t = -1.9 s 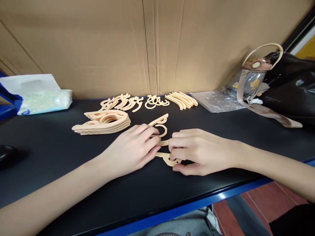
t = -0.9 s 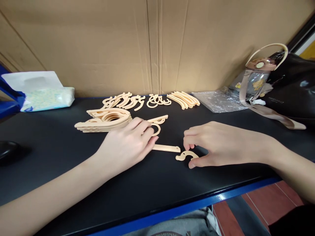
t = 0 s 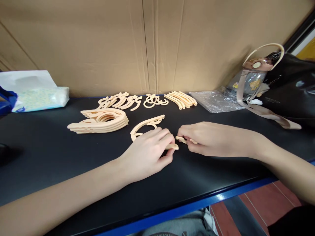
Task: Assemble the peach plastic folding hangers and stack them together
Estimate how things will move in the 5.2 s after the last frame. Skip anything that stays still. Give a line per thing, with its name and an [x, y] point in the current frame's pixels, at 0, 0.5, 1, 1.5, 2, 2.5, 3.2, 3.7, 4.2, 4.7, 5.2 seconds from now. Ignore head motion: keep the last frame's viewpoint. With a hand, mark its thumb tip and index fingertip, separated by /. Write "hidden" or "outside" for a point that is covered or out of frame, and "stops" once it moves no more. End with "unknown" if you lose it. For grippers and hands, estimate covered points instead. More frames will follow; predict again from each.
peach folding hanger: [145, 128] [144, 128] [144, 130] [141, 130] [143, 129] [145, 129] [143, 127] [155, 137] [156, 139] [164, 134] [173, 137]
peach notched hanger end piece: [188, 140] [188, 145] [188, 142] [189, 141] [183, 143] hidden hidden [190, 144] [174, 140] [177, 135] [179, 131]
left hand: [171, 147]/[171, 149] [173, 146]/[172, 146] [174, 145]/[177, 141] [174, 145]/[180, 138] [176, 146]/[180, 145] [177, 148]/[178, 145] [178, 142]/[174, 143] [158, 131]/[156, 113] [157, 130]/[157, 115] [148, 129]/[160, 117] [158, 135]/[169, 122]
right hand: [188, 142]/[193, 148] [181, 140]/[194, 149] [180, 140]/[193, 146] [180, 138]/[193, 145] [180, 139]/[186, 147] [180, 141]/[183, 144] [179, 138]/[179, 137] [185, 156]/[188, 155] [182, 153]/[182, 151] [187, 130]/[178, 135] [180, 124]/[176, 121]

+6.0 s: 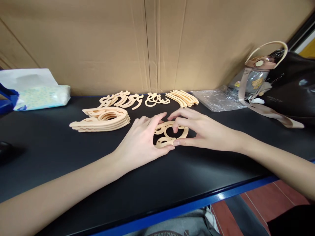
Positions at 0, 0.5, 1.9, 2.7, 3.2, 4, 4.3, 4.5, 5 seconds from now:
peach folding hanger: [171, 134] [173, 133] [180, 139] [98, 103] [102, 113] stops
left hand: [172, 146]/[166, 115] [170, 139]/[173, 118] [170, 146]/[173, 124] [91, 113]/[92, 97] [92, 119]/[97, 103] [94, 123]/[98, 100] stops
right hand: [174, 145]/[174, 135] [170, 143]/[172, 140] [172, 141]/[170, 136] [171, 137]/[166, 128] stops

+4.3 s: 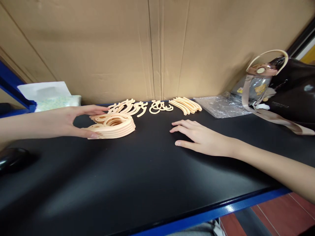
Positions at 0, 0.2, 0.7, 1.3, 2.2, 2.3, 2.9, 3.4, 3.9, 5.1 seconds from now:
peach notched hanger end piece: [143, 110] [143, 110] [143, 110] [143, 110] [143, 110] [143, 110] [140, 111] [149, 118] [162, 127] [175, 147]
peach notched hanger end piece: [136, 109] [136, 109] [136, 109] [136, 109] [136, 109] [136, 109] [136, 109] [142, 108] [155, 127] [172, 149]
left hand: [103, 130]/[106, 110] [102, 130]/[105, 110] [103, 131]/[106, 108] [156, 149]/[163, 141] [163, 162]/[170, 153] [163, 162]/[170, 154] [163, 162]/[171, 154] [163, 163]/[170, 154] [161, 156]/[168, 151] [160, 150]/[169, 147]
right hand: [177, 144]/[171, 134] [177, 144]/[171, 134] [177, 144]/[171, 134] [176, 145]/[171, 133] [164, 109]/[167, 116] [157, 107]/[160, 113] [137, 119]/[137, 115] [141, 123]/[142, 117] [169, 145]/[164, 138] [162, 113]/[162, 111]

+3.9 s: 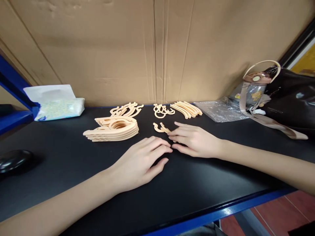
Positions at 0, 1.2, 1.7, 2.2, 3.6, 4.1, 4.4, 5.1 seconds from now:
peach notched hanger end piece: [166, 130] [179, 149] [177, 150] [176, 149] [178, 152] stops
peach notched hanger end piece: [159, 130] [176, 151] [175, 152] hidden hidden hidden hidden hidden
peach hanger hook: [169, 111] [169, 112] [164, 119] [175, 140] [177, 143] stops
peach curved hanger arm: hidden hidden hidden hidden [181, 108] [178, 124] [176, 129] [176, 129]
peach curved hanger arm: hidden hidden hidden hidden [185, 106] [176, 121] [176, 123] [185, 118]
right hand: [173, 147]/[168, 140] [165, 117]/[164, 115] [163, 121]/[162, 122] [184, 125]/[182, 125] [184, 108]/[184, 104] [176, 123]/[173, 122] [171, 126]/[170, 125] [188, 120]/[188, 119]

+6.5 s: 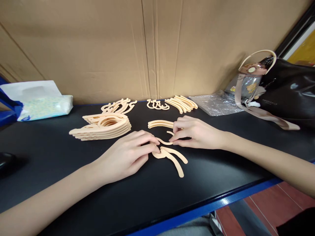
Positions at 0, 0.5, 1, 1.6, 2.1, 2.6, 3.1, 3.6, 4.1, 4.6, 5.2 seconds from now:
peach notched hanger end piece: [169, 151] [168, 158] [168, 158] [168, 161] [168, 161] [171, 159] stops
peach notched hanger end piece: [168, 157] [168, 165] stops
peach hanger hook: [168, 140] [165, 140] [165, 140] [157, 135] [161, 137] [162, 133] [176, 111] [174, 112] [173, 115] [172, 118] [170, 119]
peach curved hanger arm: [164, 125] [164, 125] [164, 125] [164, 125] [164, 125] [164, 125] [168, 125] [167, 130] [166, 140] [147, 161] [153, 152]
left hand: [147, 149]/[159, 156] [151, 144]/[159, 138] [156, 151]/[161, 146] [155, 150]/[159, 150] [155, 152]/[161, 153] [159, 142]/[167, 144] [156, 133]/[161, 128] [150, 133]/[152, 129] [154, 121]/[154, 121] [158, 130]/[156, 126] [162, 150]/[163, 149]
right hand: [175, 144]/[171, 144] [177, 140]/[175, 145] [174, 140]/[175, 143] [174, 168]/[176, 162] [173, 163]/[172, 161] [168, 150]/[162, 142] [175, 125]/[177, 126] [176, 127]/[177, 128] [175, 130]/[175, 131] [173, 134]/[173, 134] [174, 135]/[173, 136]

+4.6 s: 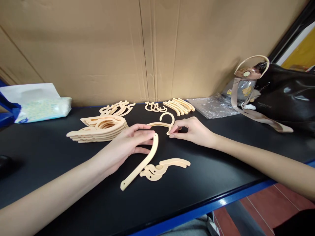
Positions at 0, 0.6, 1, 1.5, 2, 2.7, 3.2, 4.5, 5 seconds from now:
peach hanger hook: [169, 121] [167, 122] [164, 124] [164, 126] [161, 128] [161, 127] [163, 125] [163, 131] [164, 130]
peach curved hanger arm: [144, 164] [150, 155] [147, 153] [143, 150] [142, 150] [147, 150] [146, 147] stops
left hand: [155, 133]/[154, 128] [159, 153]/[160, 152] [159, 150]/[155, 152] [163, 147]/[154, 149] [163, 146]/[152, 150] [161, 147]/[155, 147] [162, 144]/[155, 145] [164, 148]/[159, 147] [164, 146]/[160, 147]
right hand: [170, 136]/[170, 136] [170, 138]/[170, 138] [170, 143]/[168, 142] [169, 145]/[165, 142] [168, 145]/[163, 142] [167, 142]/[161, 135] [168, 141]/[163, 135] [169, 148]/[162, 142] [166, 149]/[162, 145]

